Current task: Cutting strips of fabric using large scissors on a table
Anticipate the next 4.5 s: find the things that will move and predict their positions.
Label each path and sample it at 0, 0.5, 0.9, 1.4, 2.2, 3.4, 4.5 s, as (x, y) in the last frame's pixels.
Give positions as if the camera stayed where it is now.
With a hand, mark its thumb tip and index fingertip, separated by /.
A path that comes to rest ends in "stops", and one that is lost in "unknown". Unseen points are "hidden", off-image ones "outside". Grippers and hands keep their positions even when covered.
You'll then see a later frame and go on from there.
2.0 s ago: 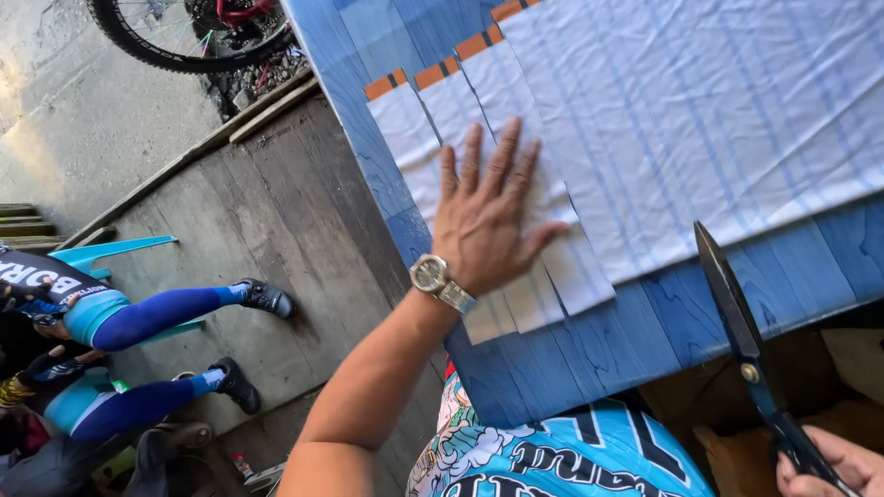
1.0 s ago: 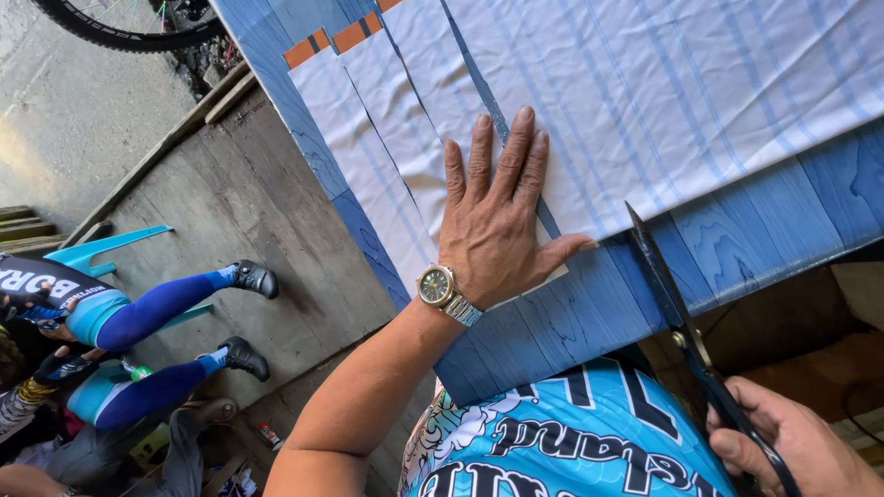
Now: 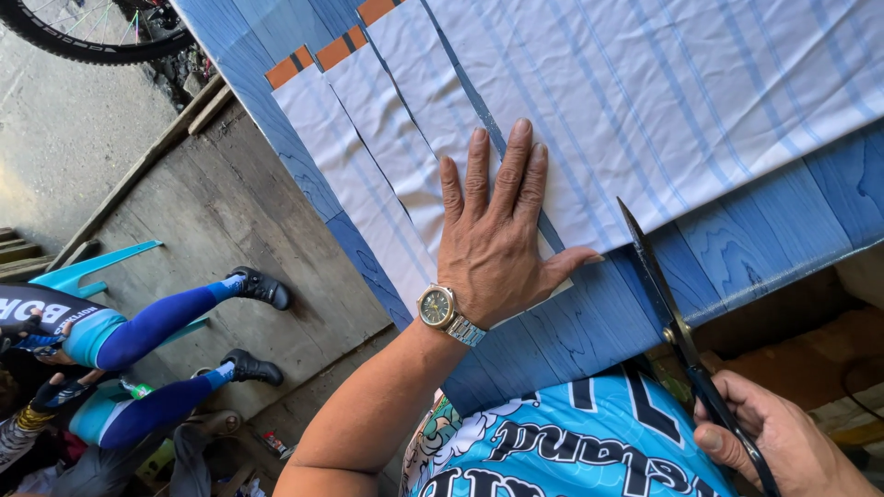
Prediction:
large black scissors: (675, 334) (677, 336) (675, 330) (677, 330) (670, 303) (655, 269) (643, 210)
left hand: (603, 258)/(540, 146) (603, 256)/(541, 146) (602, 256)/(539, 146) (601, 254)/(539, 145) (595, 252)/(534, 144) (584, 250)/(534, 146) (581, 261)/(529, 147)
right hand: (691, 421)/(698, 424) (695, 425)/(697, 427) (691, 418)/(698, 420) (687, 417)/(701, 420) (684, 391)/(696, 402) (667, 349)/(689, 372) (654, 296)/(674, 313)

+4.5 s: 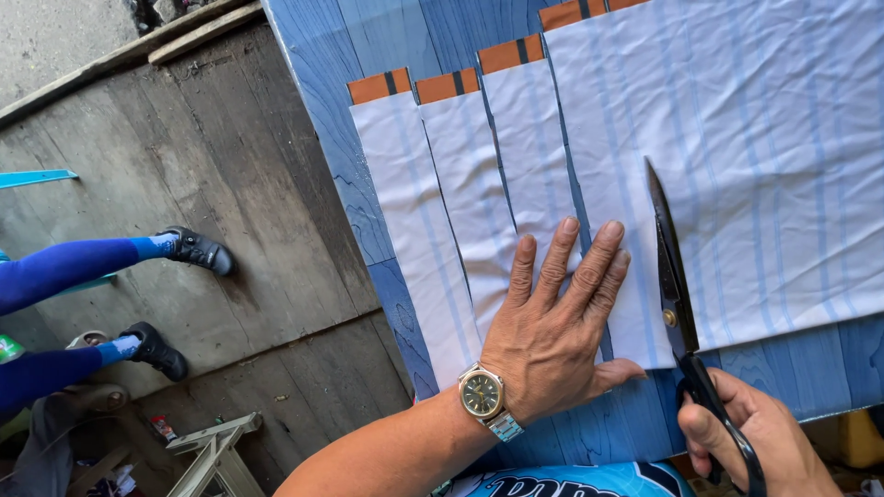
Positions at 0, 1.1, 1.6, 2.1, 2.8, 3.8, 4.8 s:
large black scissors: (675, 318) (671, 257) (671, 241) (670, 202) (666, 185) (665, 157) (654, 133)
left hand: (643, 377)/(625, 254) (644, 378)/(625, 256) (636, 379)/(625, 256) (645, 379)/(624, 256) (635, 381)/(625, 257) (633, 381)/(624, 257) (636, 408)/(621, 282)
right hand: (676, 408)/(684, 424) (684, 345)/(679, 363) (678, 327)/(688, 353) (690, 288)/(686, 316) (679, 267)/(686, 298) (662, 243)/(686, 276) (664, 194)/(673, 235)

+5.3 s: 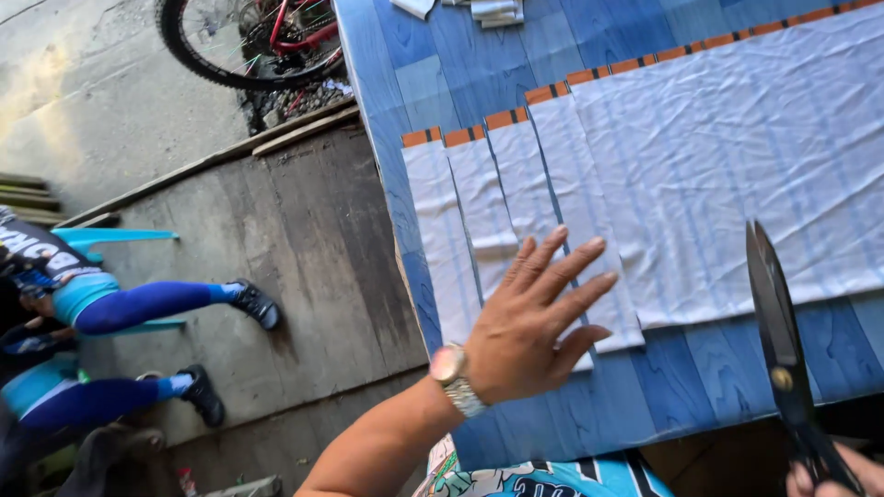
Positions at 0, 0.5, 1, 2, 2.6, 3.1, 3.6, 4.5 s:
large black scissors: (783, 378) (750, 484) (717, 444) (713, 443) (706, 411) (704, 381) (705, 372) (701, 325)
left hand: (608, 335)/(611, 280) (676, 307)/(657, 213) (676, 330)/(652, 231) (673, 326)/(650, 229) (675, 322)/(646, 228) (672, 321)/(645, 228) (671, 318)/(644, 227) (668, 315)/(639, 226)
right hand: (806, 465)/(790, 464) outside outside outside (713, 489)/outside (723, 454)/(724, 484) (722, 443)/(730, 478) (714, 395)/(726, 427)

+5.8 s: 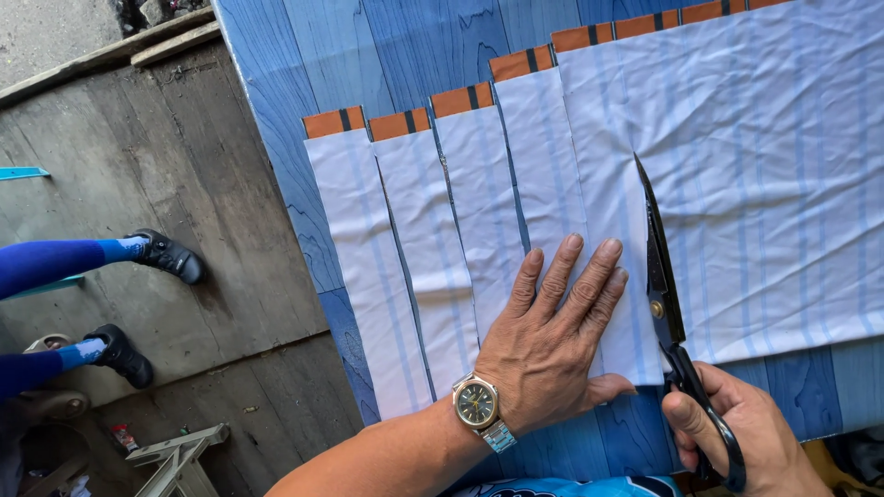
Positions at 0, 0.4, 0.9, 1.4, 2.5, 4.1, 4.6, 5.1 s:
large black scissors: (663, 309) (666, 276) (664, 267) (662, 235) (663, 176) (791, 349) (708, 408) (660, 443)
left hand: (632, 392)/(622, 273) (629, 391)/(622, 274) (624, 391)/(621, 274) (622, 392)/(622, 276) (624, 396)/(621, 276) (641, 400)/(640, 304) (665, 406)/(679, 326) (668, 387)/(687, 333)
right hand: (669, 398)/(669, 406) (680, 364)/(674, 389) (680, 354)/(677, 378) (678, 319)/(680, 351) (696, 248)/(679, 291) (826, 465)/(783, 450) unknown

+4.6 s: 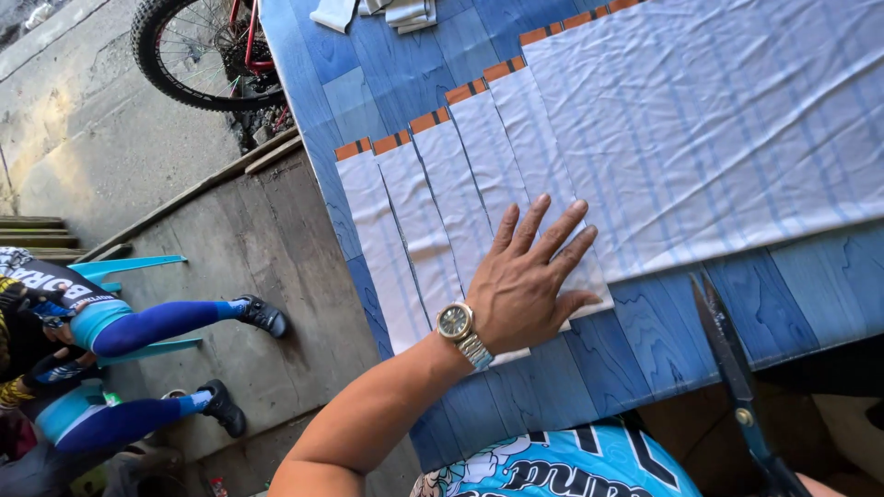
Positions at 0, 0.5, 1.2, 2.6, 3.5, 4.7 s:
large black scissors: (731, 372) (713, 438) (685, 379) (682, 373) (678, 345) (665, 280)
left hand: (601, 300)/(593, 230) (609, 291)/(610, 241) (602, 314)/(622, 271) (598, 305)/(618, 268) (600, 301)/(614, 266) (591, 289)/(607, 264)

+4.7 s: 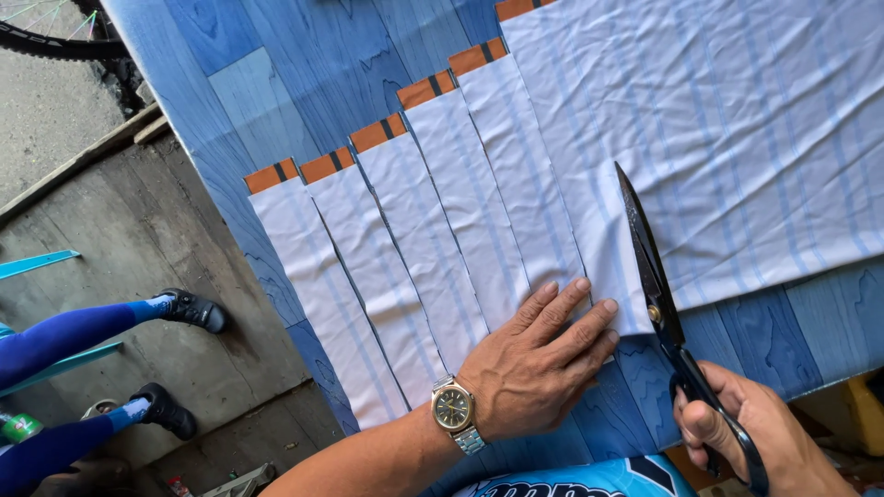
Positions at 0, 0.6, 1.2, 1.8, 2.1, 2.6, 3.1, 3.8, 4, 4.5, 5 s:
large black scissors: (662, 315) (659, 287) (656, 266) (653, 234) (645, 204) (642, 199) (632, 159) (618, 119) (618, 115) (608, 105) (741, 54)
left hand: (600, 369)/(618, 336) (597, 369)/(615, 334) (594, 369)/(613, 336) (587, 368)/(611, 337) (591, 371)/(611, 338) (592, 370)/(610, 338) (591, 369)/(607, 337) (585, 370)/(606, 342) (583, 368)/(605, 343) (592, 389)/(611, 351) (620, 419)/(642, 373)
right hand: (686, 403)/(683, 423) (686, 376)/(685, 404) (673, 354)/(680, 375) (664, 318)/(681, 343) (675, 278)/(667, 310) (661, 277)/(675, 305) (663, 223)/(660, 263) (651, 174)/(647, 228) (646, 174)/(651, 221) (649, 149)/(640, 199) (796, 167)/(749, 208)

